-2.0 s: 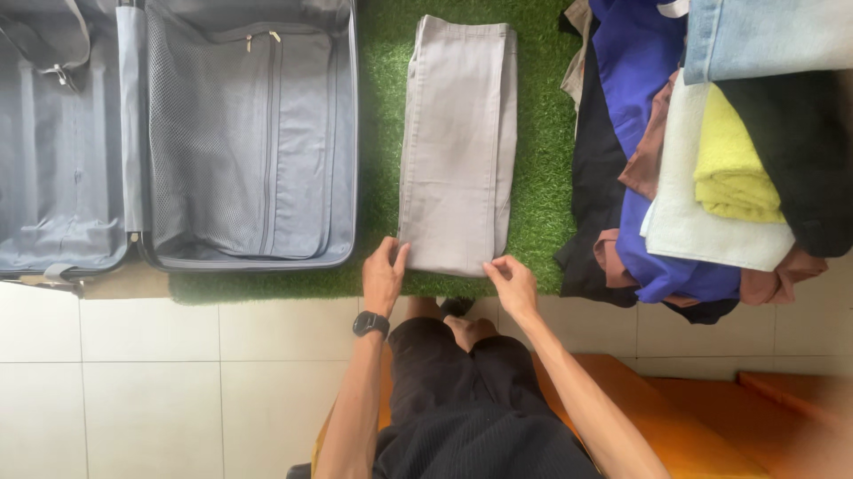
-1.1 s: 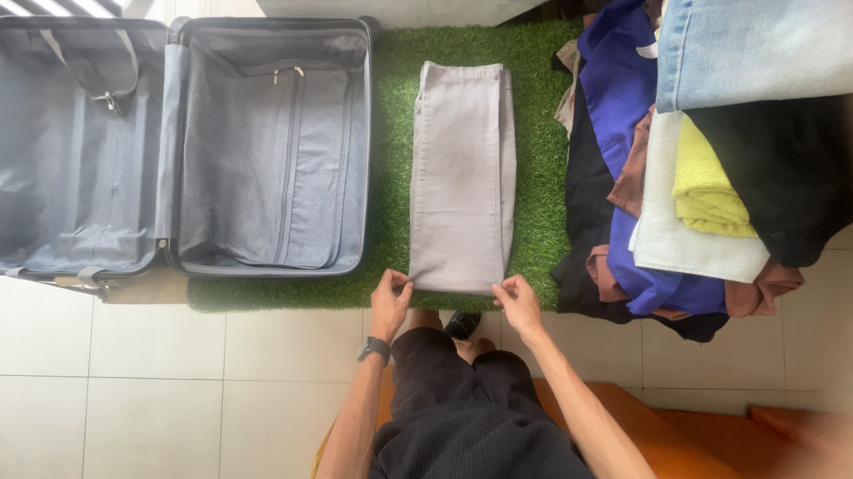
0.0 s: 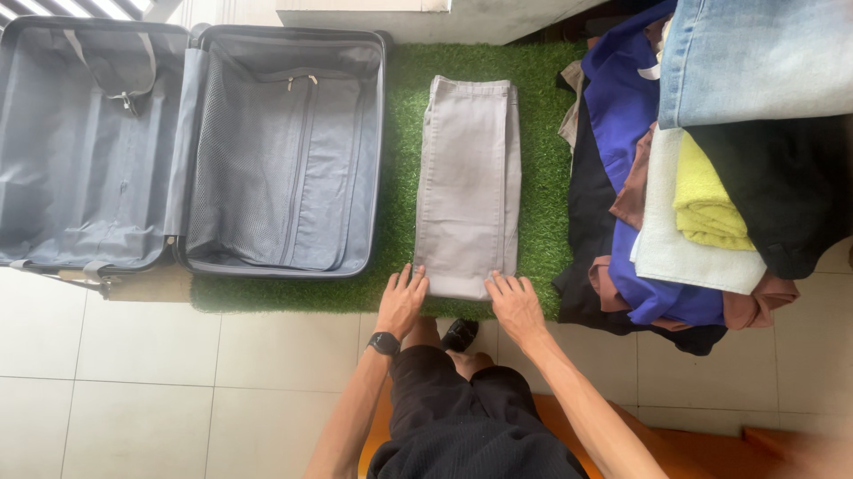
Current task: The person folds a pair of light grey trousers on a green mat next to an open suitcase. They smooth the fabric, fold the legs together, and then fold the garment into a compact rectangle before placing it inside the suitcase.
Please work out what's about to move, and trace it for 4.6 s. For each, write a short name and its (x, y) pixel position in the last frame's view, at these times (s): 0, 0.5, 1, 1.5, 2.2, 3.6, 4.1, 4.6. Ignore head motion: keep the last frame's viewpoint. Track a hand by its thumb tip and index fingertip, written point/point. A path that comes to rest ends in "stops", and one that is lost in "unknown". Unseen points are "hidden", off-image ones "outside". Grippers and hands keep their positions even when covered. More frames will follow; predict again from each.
light grey trousers: (468, 189) (470, 206) (468, 203) (466, 201) (473, 176) (466, 149) stops
left hand: (414, 293)/(423, 276) (417, 314)/(424, 295) (422, 227)/(446, 201) (420, 220)/(437, 201) (425, 178)/(427, 183) (434, 138)/(422, 148) (428, 113)/(427, 120) (432, 107)/(431, 121)
right hand: (498, 300)/(491, 279) (499, 322)/(497, 301) (524, 229)/(499, 200) (519, 240)/(485, 213) (523, 195)/(516, 205) (503, 156)/(524, 155) (508, 132)/(512, 140) (508, 128)/(513, 144)

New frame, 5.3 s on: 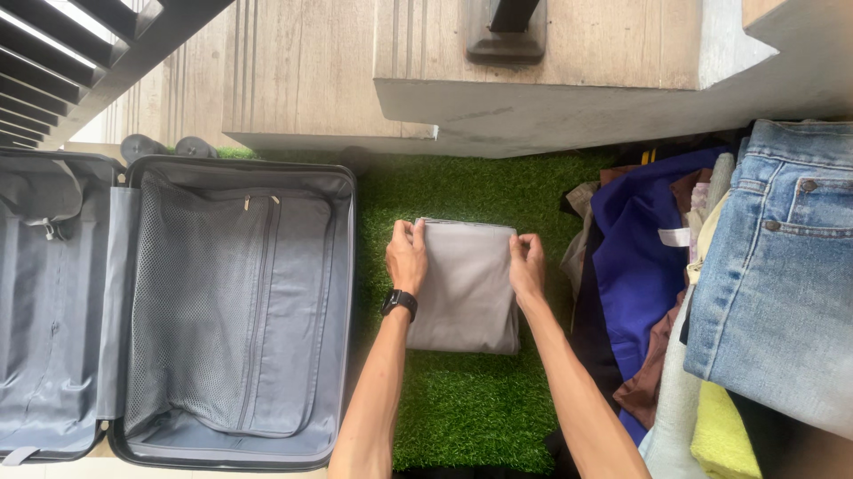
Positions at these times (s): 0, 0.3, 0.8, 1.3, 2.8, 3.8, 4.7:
left hand: (420, 223)/(413, 234) (420, 225)/(408, 232) (425, 218)/(421, 232) (456, 251)/(449, 229) (419, 273)/(405, 267) (419, 273)/(405, 267) (426, 232)/(413, 239)
right hand: (515, 238)/(515, 247) (515, 232)/(513, 247) (518, 231)/(525, 234) (485, 265)/(502, 241) (503, 306)/(509, 300) (521, 304)/(521, 306) (514, 225)/(516, 235)

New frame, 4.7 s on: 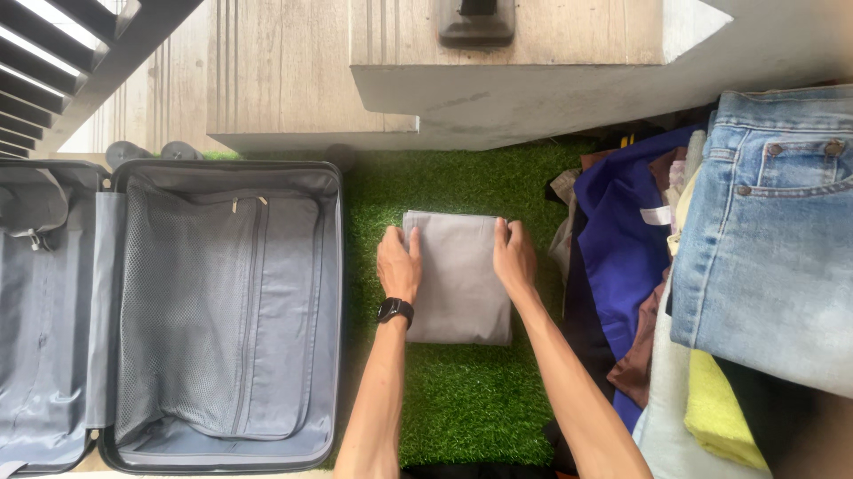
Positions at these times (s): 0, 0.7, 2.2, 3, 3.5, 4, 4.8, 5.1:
light grey trousers: (457, 278) (460, 282) (451, 275) (454, 279) (467, 329) (462, 331) (469, 332) (471, 334)
left hand: (417, 231)/(405, 238) (410, 224)/(405, 220) (448, 270)/(426, 237) (412, 306)/(391, 289) (414, 347)/(398, 329) (416, 316)/(405, 319) (429, 259)/(419, 281) (428, 262)/(424, 264)
right hand: (504, 221)/(507, 231) (513, 221)/(519, 222) (460, 264)/(479, 232) (489, 314)/(522, 298) (505, 359)/(525, 342) (515, 278)/(520, 286) (516, 264)/(515, 270) (512, 266)/(514, 266)

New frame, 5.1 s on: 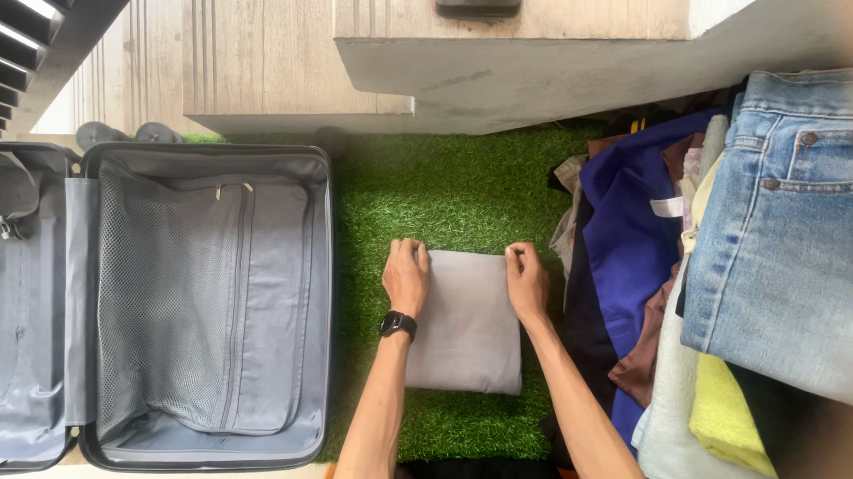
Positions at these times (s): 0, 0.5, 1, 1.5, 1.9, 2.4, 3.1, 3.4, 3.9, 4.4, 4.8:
light grey trousers: (467, 321) (468, 318) (465, 321) (469, 323) (466, 324) (463, 330) (462, 357) (475, 380) (327, 442) (45, 467) outside
left hand: (422, 246)/(418, 249) (421, 241)/(414, 244) (463, 267)/(456, 239) (458, 267)/(445, 233) (436, 339)/(406, 305) (411, 393)/(381, 376) (427, 376)/(410, 345) (456, 396)/(458, 346) outside/(267, 411) outside/(12, 454) outside
right hand: (510, 250)/(513, 250) (511, 250)/(516, 250) (463, 279)/(470, 248) (480, 274)/(515, 241) (500, 332)/(529, 297) (487, 381)/(519, 360) (531, 357)/(540, 343) (505, 385)/(511, 279) (369, 411)/(357, 372) (9, 445)/(7, 405) outside

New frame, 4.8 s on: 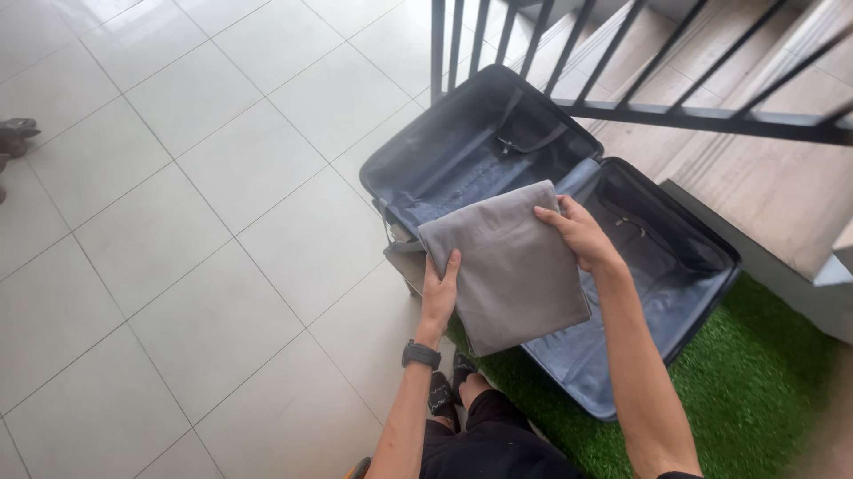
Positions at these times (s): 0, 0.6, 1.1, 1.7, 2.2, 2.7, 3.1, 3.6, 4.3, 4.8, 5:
light grey trousers: (508, 267) (437, 195) (428, 188) (440, 205) (439, 210) (434, 208) (432, 204) (431, 205) (430, 215) (431, 205) (431, 206)
left hand: (456, 251)/(448, 241) (404, 194)/(381, 204) (451, 212)/(428, 167) (428, 250)/(443, 217) (395, 233)/(435, 202) (414, 224)/(433, 198) (395, 232)/(435, 199) (393, 241)/(439, 225) (422, 259)/(445, 264) (420, 241)/(443, 238) (399, 235)/(435, 229)
right hand: (537, 206)/(537, 201) (445, 141)/(455, 135) (433, 165)/(451, 136) (446, 224)/(495, 221) (414, 244)/(472, 249) (418, 231)/(479, 242) (405, 240)/(450, 209) (410, 241)/(464, 228) (476, 237)/(475, 248) (465, 221)/(484, 200) (448, 217)/(477, 206)

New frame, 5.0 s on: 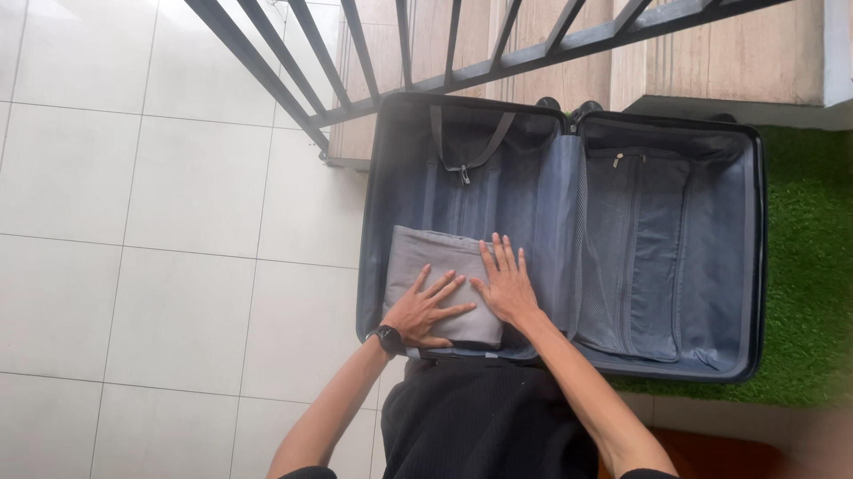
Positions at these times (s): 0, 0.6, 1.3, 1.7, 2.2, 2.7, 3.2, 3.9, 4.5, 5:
left hand: (454, 349)/(475, 307) (403, 257)/(397, 231) (430, 313)/(395, 273) (436, 333)/(398, 277) (411, 310)/(401, 275) (431, 343)/(422, 267) (438, 337)/(453, 271) (460, 337)/(457, 308) (422, 247)/(419, 242) (436, 250)/(431, 241)
right hand: (470, 280)/(483, 242) (456, 304)/(463, 257) (434, 261)/(436, 232) (405, 230)/(413, 223) (448, 264)/(463, 228) (452, 325)/(461, 262) (461, 337)/(460, 281) (472, 278)/(470, 256) (471, 258)/(476, 258) (467, 256)/(471, 249)

